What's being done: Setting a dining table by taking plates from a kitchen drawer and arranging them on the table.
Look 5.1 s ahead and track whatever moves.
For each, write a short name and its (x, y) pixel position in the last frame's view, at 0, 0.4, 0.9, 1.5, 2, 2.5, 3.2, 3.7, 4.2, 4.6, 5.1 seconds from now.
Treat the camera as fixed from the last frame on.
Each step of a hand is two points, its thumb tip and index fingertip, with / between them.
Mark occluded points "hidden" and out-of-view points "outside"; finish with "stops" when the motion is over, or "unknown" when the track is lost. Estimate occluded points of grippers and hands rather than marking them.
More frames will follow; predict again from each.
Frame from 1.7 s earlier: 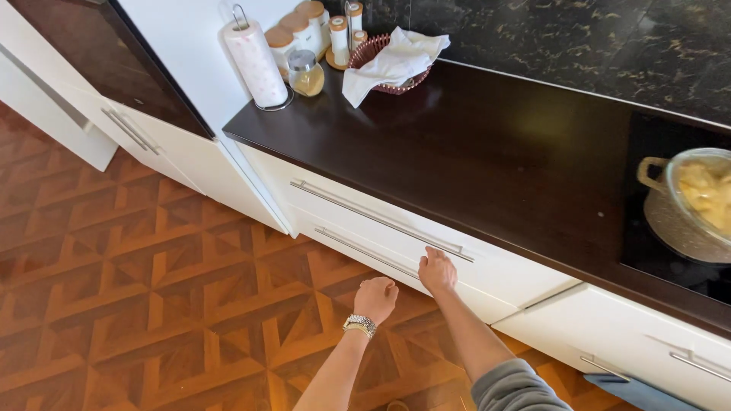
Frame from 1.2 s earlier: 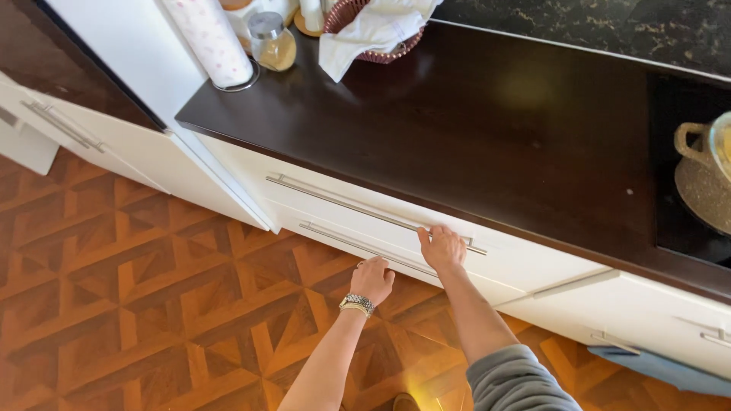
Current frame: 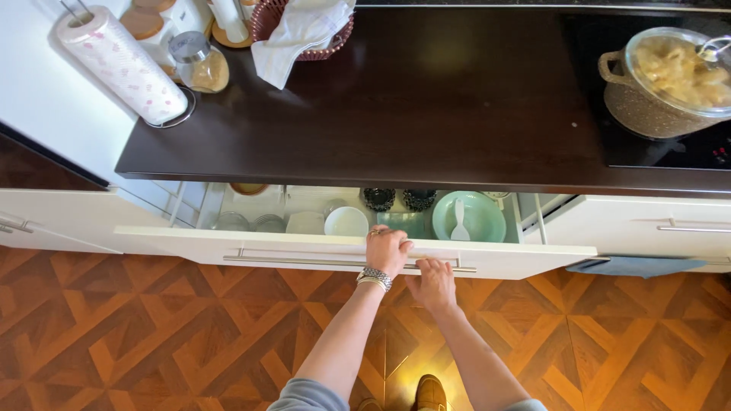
wide white kitchen drawer: (354, 245) (355, 259) (358, 270) (358, 270) (358, 270) (358, 270) (358, 270) (358, 270) (358, 270) (358, 270) (371, 274)
left hand: (413, 245)/(409, 236) (402, 253)/(401, 253) (399, 286)/(394, 287) (472, 277)/(467, 269) (695, 279)/(679, 273) outside outside outside outside outside (527, 334)/(504, 323)
right hand: (407, 279)/(416, 264) (409, 302)/(417, 277) (413, 309)/(417, 282) (493, 302)/(493, 279) (719, 302)/(720, 303) outside outside outside outside outside (505, 292)/(495, 270)

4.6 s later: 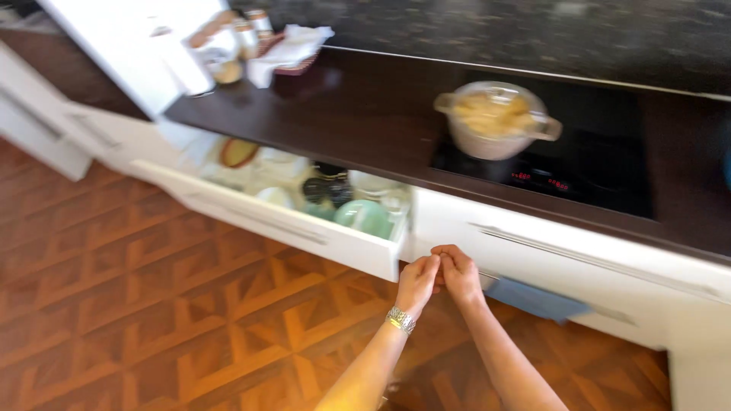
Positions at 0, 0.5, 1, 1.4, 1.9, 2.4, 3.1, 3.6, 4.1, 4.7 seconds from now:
wide white kitchen drawer: (263, 211) (250, 211) (263, 209) (255, 209) (255, 229) (264, 246) (290, 247) stops
stack of white square soup plates: (280, 163) (280, 163) (280, 163) (280, 163) (280, 163) (280, 163) (280, 163) (276, 174) (282, 178) (279, 187)
left hand: (439, 257)/(444, 265) (311, 254)/(309, 250) (261, 210)/(255, 203) (243, 205)/(240, 209) (229, 223)/(232, 223) (220, 232)/(220, 234) (253, 207)/(251, 214) (266, 174)/(264, 184) (270, 175)/(267, 184) (260, 178)/(258, 192)
right hand: (443, 257)/(431, 252) (327, 237)/(331, 225) (313, 226)/(325, 223) (287, 212)/(308, 227) (237, 224)/(258, 232) (227, 234)/(252, 241) (279, 202)/(286, 208) (300, 186)/(316, 192) (291, 181)/(309, 185) (284, 190)/(299, 193)

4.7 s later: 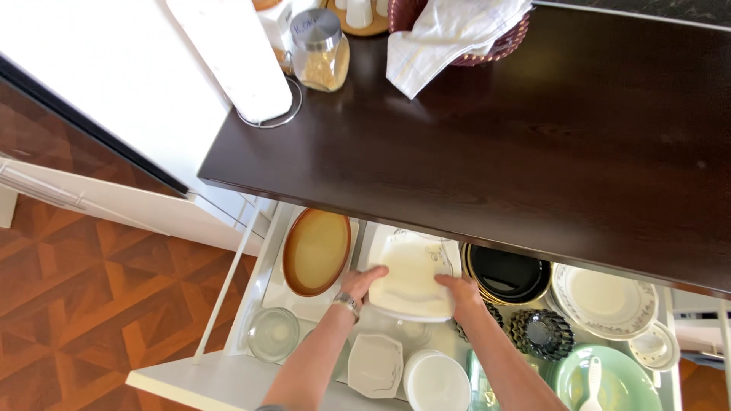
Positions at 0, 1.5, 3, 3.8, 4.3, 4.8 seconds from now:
stack of white square soup plates: (411, 272) (504, 167) stops
white square dinner plate with swirls: hidden (425, 275) (403, 258) (399, 262) stops
left hand: (393, 272)/(374, 283) (467, 168)/(434, 188) (376, 281)/(356, 269) (374, 277)/(353, 273) (379, 274)/(352, 275) (373, 270)/(351, 273)
right hand: (425, 277)/(439, 273) (527, 177)/(538, 180) (429, 281)/(446, 277) (424, 281)/(441, 287) stops

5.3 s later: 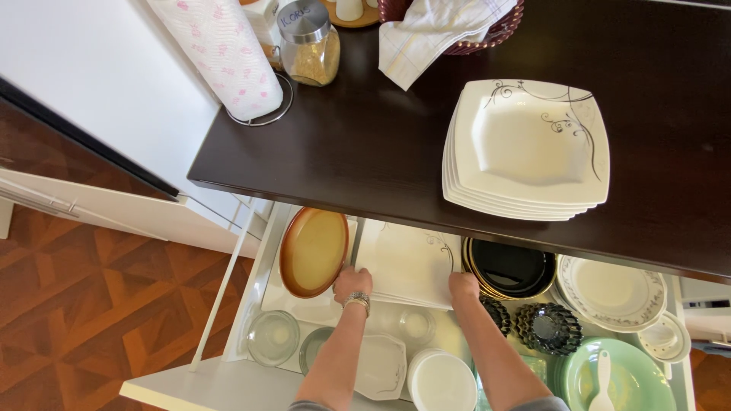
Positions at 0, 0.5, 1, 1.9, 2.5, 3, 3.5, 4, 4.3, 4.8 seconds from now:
white square dinner plate with swirls: (407, 260) (405, 258) (406, 261) (355, 328) outside outside outside outside outside hidden
left hand: (362, 272)/(356, 272) (366, 270)/(357, 273) (365, 269)/(356, 272) (293, 389)/(283, 378) outside outside outside outside outside outside
right hand: (456, 289)/(457, 293) (456, 284)/(454, 288) (452, 292)/(455, 291) (439, 336)/(437, 319) (343, 405)/(314, 391) outside outside outside outside outside

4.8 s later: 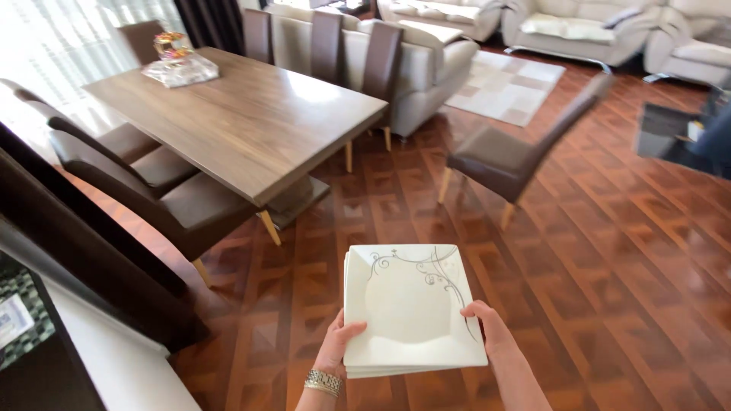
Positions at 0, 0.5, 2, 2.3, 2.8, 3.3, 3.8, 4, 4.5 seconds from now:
white square dinner plate with swirls: (410, 306) (372, 180) (296, 111) (295, 121) (294, 119) (293, 120) (295, 92) (297, 80) (290, 85)
left hand: (365, 324)/(363, 308) (346, 206)/(340, 204) (289, 133)/(286, 139) (290, 143)/(283, 152) (289, 140)/(282, 149) (285, 145)/(284, 149) (288, 117)/(283, 116) (292, 104)/(281, 103) (286, 112)/(274, 111)
right hand: (463, 313)/(468, 314) (405, 180)/(403, 178) (316, 112)/(311, 114) (312, 120)/(310, 120) (315, 122)/(311, 124) (318, 123)/(317, 123) (322, 100)/(316, 100) (320, 86)/(316, 85) (309, 88)/(304, 85)

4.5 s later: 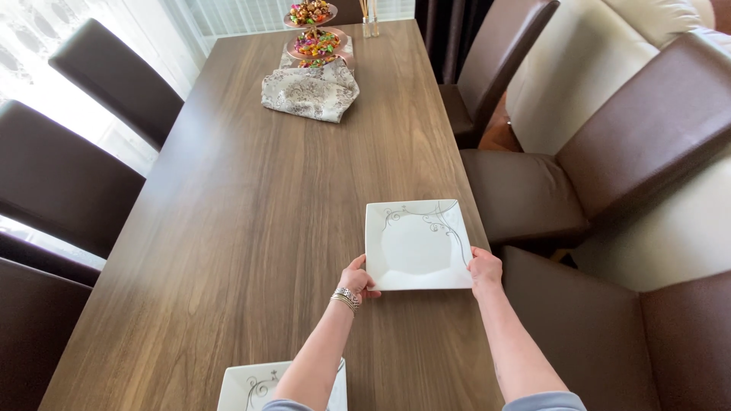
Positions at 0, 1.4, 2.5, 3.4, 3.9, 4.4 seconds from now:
white square dinner plate with swirls: (417, 243) (412, 193) stops
white square dinner plate with swirls: (274, 394) (274, 394) outside (436, 352) (434, 357) (441, 349)
left hand: (373, 284)/(364, 254) (329, 301)/(328, 289) outside (378, 392)/(384, 391) (377, 400)/(381, 401) outside
right hand: (461, 271)/(462, 247) (432, 292)/(436, 270) outside/(371, 406) (491, 359)/(492, 338) (494, 369)/(492, 353) outside

